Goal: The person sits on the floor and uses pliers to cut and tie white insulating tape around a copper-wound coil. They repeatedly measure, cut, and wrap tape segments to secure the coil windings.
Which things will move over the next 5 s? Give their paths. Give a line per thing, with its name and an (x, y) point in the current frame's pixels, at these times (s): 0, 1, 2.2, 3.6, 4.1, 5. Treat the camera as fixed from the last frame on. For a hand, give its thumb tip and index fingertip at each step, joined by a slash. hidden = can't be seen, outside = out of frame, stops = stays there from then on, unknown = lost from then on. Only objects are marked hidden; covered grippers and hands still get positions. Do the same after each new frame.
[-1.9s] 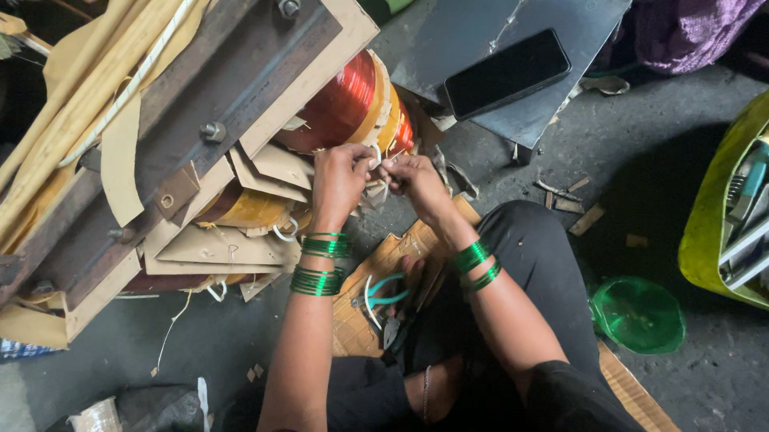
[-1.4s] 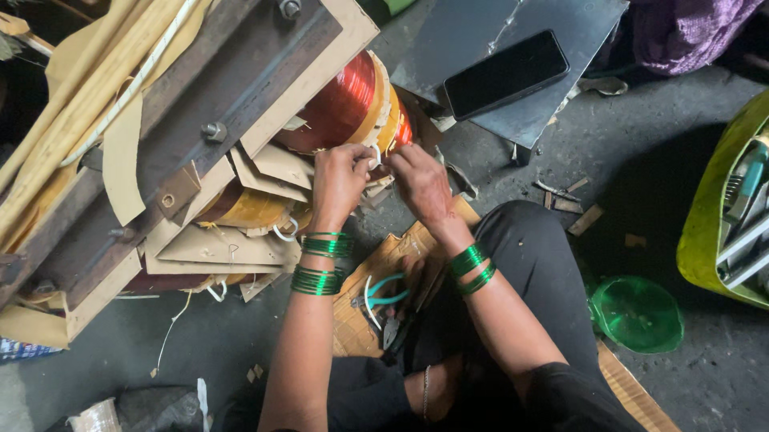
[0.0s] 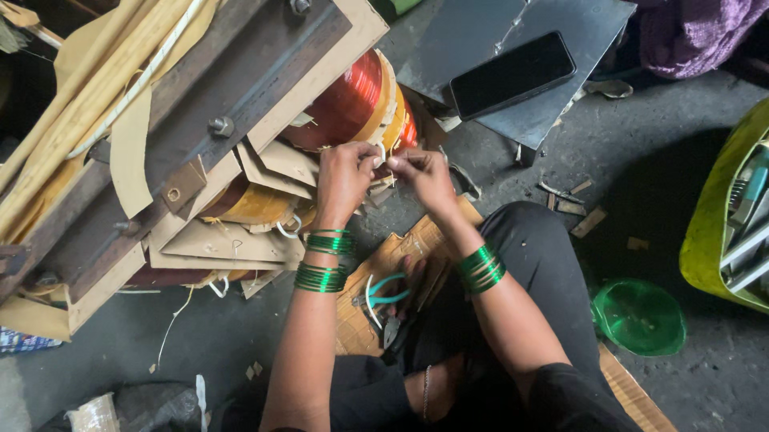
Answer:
teal-handled cutting pliers: (380, 294) (380, 294) (403, 192) (411, 194) (406, 198) (404, 187)
right hand: (385, 167)/(389, 158) (384, 207)/(381, 231) (395, 213)/(400, 213) (393, 191)/(392, 202) (390, 211)/(390, 201) (390, 199)/(400, 176)

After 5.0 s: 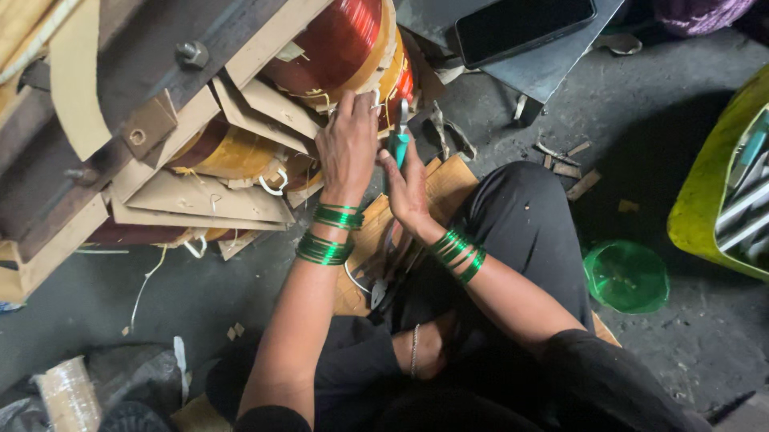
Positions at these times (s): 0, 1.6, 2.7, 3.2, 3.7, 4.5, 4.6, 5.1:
teal-handled cutting pliers: (399, 142) (450, 190) (408, 207) stops
teal-handled long-nose pliers: hidden hidden hidden outside (591, 132) (395, 141) (392, 147) (386, 142)
right hand: (382, 156)/(393, 131) (396, 203)/(394, 197) outside (742, 27)/(752, 14) (585, 148)/(596, 120) (376, 148)/(378, 146) (371, 152)/(368, 146) (371, 152)/(364, 131)

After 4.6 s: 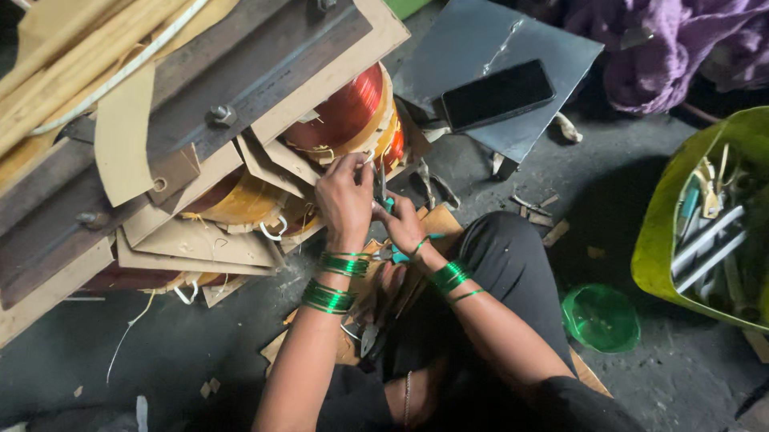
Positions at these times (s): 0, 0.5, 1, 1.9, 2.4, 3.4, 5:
teal-handled long-nose pliers: (386, 197) (380, 194) (384, 197) (409, 249) (368, 292) stops
tan insulating paper strip: (124, 138) (124, 138) (124, 138) (124, 138) (124, 138) (163, 28) (359, 132)
left hand: (366, 161)/(363, 159) (365, 163)/(363, 162) (368, 165)/(366, 160) (362, 236)/(352, 205) (131, 219)/(99, 175) (145, 125)/(137, 114) unknown
right hand: (365, 201)/(361, 195) (364, 201)/(357, 182) (368, 206)/(361, 194) (387, 254)/(379, 234) (267, 175)/(191, 127) (186, 13)/outside (616, 241)/(591, 233)

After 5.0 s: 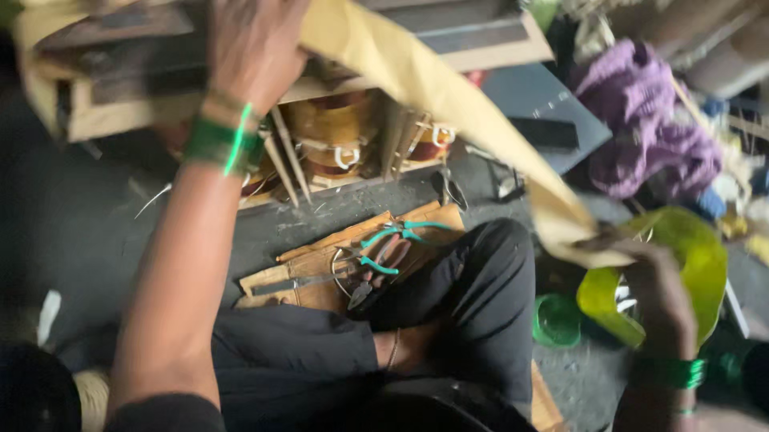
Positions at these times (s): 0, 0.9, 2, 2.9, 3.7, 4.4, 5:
tan insulating paper strip: (463, 108) (445, 319) (483, 317) (505, 313) (501, 323) (489, 325) (482, 320)
tan insulating paper offcut: hidden (287, 302) (372, 294) (340, 261) stops
right hand: (615, 248)/(595, 242) (511, 337)/(515, 326) (535, 324)/(537, 328) (541, 327)/(544, 325) (545, 347)/(542, 343) (525, 339)/(527, 341) (554, 358)/(549, 355)

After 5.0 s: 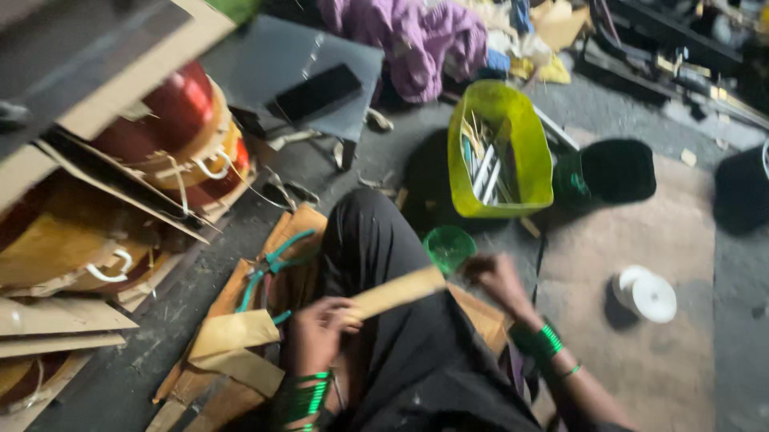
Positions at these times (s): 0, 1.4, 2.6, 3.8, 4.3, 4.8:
tan insulating paper strip: (394, 293) (253, 354) (206, 379) (92, 404) (108, 389) (110, 358)
left hand: (342, 309)/(348, 304) (214, 345)/(216, 334) (162, 362)/(124, 355) outside outside (61, 382)/(37, 383)
right hand: (469, 274)/(464, 274) (461, 242)/(456, 211) (181, 343)/(181, 339) (42, 368)/(20, 374) (59, 380)/(45, 378) (68, 349)/(66, 357)

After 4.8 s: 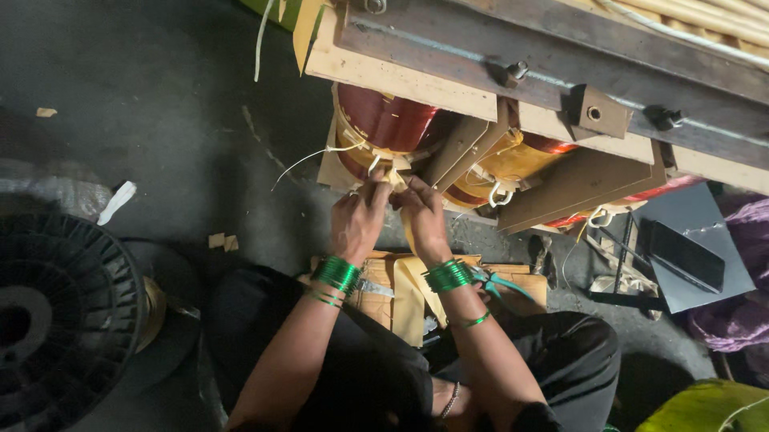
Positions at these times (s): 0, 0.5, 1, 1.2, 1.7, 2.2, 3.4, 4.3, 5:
tan insulating paper strip: (405, 216) (397, 179) (397, 190) (406, 165) (418, 146) (405, 143) (380, 191) (382, 195) (410, 159)
left hand: (381, 196)/(383, 185) (384, 183)/(384, 176) (384, 195)/(383, 171) (388, 178)/(379, 168) (391, 183)/(385, 175) (380, 175)/(377, 163) (384, 189)/(374, 174) (379, 182)/(382, 170) (379, 181)/(384, 167)
right hand: (400, 187)/(390, 187) (396, 194)/(392, 190) (402, 182)/(403, 177) (413, 168)/(397, 163) (398, 193)/(389, 173) (404, 179)/(397, 164) (397, 177)/(397, 171) (404, 181)/(414, 168) (391, 186)/(388, 172)

